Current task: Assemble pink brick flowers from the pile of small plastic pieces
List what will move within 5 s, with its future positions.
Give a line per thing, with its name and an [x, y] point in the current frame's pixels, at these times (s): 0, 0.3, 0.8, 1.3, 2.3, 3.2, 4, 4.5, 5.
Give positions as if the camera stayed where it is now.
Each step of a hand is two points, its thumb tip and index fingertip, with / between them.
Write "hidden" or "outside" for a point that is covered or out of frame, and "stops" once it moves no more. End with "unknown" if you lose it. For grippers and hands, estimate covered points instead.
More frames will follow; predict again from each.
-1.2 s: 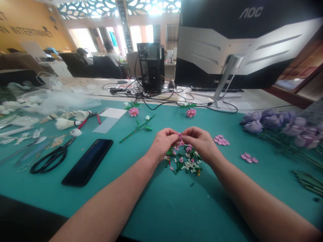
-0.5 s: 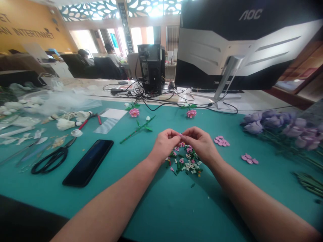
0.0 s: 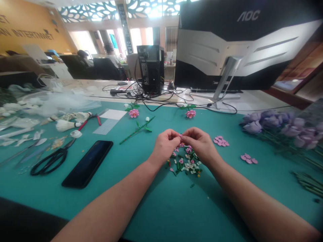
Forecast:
small pink brick petal: [180, 136] [180, 136] [180, 136] [180, 135] [180, 136] [176, 135] [173, 133] [172, 132] [175, 132]
left hand: [181, 138]/[180, 139] [181, 138]/[179, 139] [181, 138]/[178, 138] [182, 136]/[180, 136] [180, 137]/[178, 139] [175, 135]/[174, 135] [171, 133]/[170, 132] [172, 134]/[172, 129] [175, 132]/[176, 129]
right hand: [181, 137]/[184, 137] [181, 136]/[183, 137] [180, 136]/[181, 137] [180, 137]/[182, 136] [182, 133]/[181, 138] [185, 136]/[180, 132] [175, 153]/[175, 155] [178, 155]/[177, 157] [181, 138]/[180, 137]

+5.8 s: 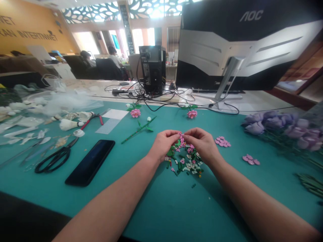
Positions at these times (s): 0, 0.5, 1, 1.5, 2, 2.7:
small pink brick petal: [181, 135] [182, 136] [183, 136] [183, 136] [183, 136] [221, 137]
left hand: [182, 135]/[181, 134] [183, 136]/[183, 134] [184, 136]/[184, 135] [184, 137]/[184, 137] [184, 136]/[181, 138] [189, 137]/[184, 146]
right hand: [184, 136]/[186, 136] [184, 136]/[186, 137] [184, 136]/[186, 137] [184, 136]/[186, 137] [183, 136]/[182, 134] [219, 137]/[218, 136]

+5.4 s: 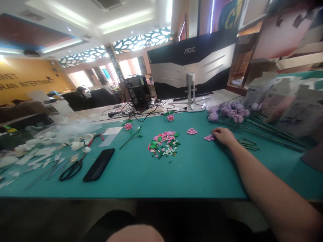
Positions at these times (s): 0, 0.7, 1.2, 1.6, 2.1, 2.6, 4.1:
right hand: [214, 133]/[212, 133] [213, 129]/[211, 127] [183, 129]/[181, 129] [170, 128]/[168, 128] [171, 131]/[169, 133] [169, 133]/[170, 135] [164, 135]/[164, 135]

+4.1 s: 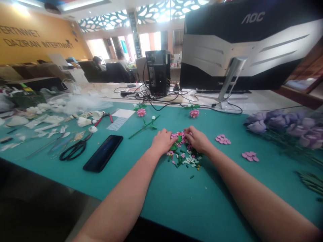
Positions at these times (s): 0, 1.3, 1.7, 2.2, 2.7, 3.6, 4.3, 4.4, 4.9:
pile of pink, green and white brick pieces: [184, 150] [189, 150] [193, 153] [190, 153] [187, 151] [188, 153] [190, 157] stops
left hand: [178, 137]/[172, 136] [189, 147]/[186, 148] [196, 155]/[195, 154] [187, 172]/[184, 172] [168, 155]/[168, 142] [179, 151]/[185, 151] [169, 162]/[168, 155] [164, 166]/[162, 157] [167, 142]/[167, 142]
right hand: [187, 135]/[187, 135] [200, 133]/[199, 134] [198, 132]/[197, 133] [197, 140]/[198, 141] [203, 164]/[203, 166] [193, 141]/[195, 142] [200, 135]/[200, 135] [200, 136]/[200, 136] [194, 134]/[194, 135]

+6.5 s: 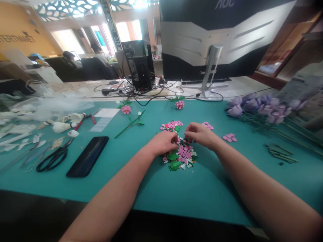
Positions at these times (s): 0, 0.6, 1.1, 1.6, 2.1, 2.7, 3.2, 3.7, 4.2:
left hand: [176, 146]/[177, 144] [171, 135]/[173, 137] [179, 134]/[176, 140] [174, 131]/[173, 136] [184, 142]/[183, 146] [182, 140]/[182, 142] [181, 138]/[180, 142] stops
right hand: [185, 134]/[187, 134] [180, 138]/[181, 139] [182, 136]/[180, 135] [192, 145]/[190, 147] [192, 144]/[190, 147] [189, 139]/[185, 142] stops

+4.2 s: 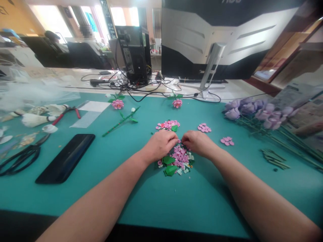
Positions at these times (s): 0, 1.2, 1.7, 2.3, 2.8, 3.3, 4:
left hand: [179, 140]/[177, 144] [175, 133]/[175, 135] [176, 134]/[175, 133] [176, 135]/[177, 135] [176, 136]/[178, 136] [175, 132]/[173, 133] [174, 132]/[172, 133]
right hand: [186, 142]/[183, 144] [178, 134]/[178, 133] [177, 135]/[178, 133] [177, 135]/[178, 134] [178, 136]/[179, 136] [178, 132]/[176, 132] [181, 135]/[177, 135]

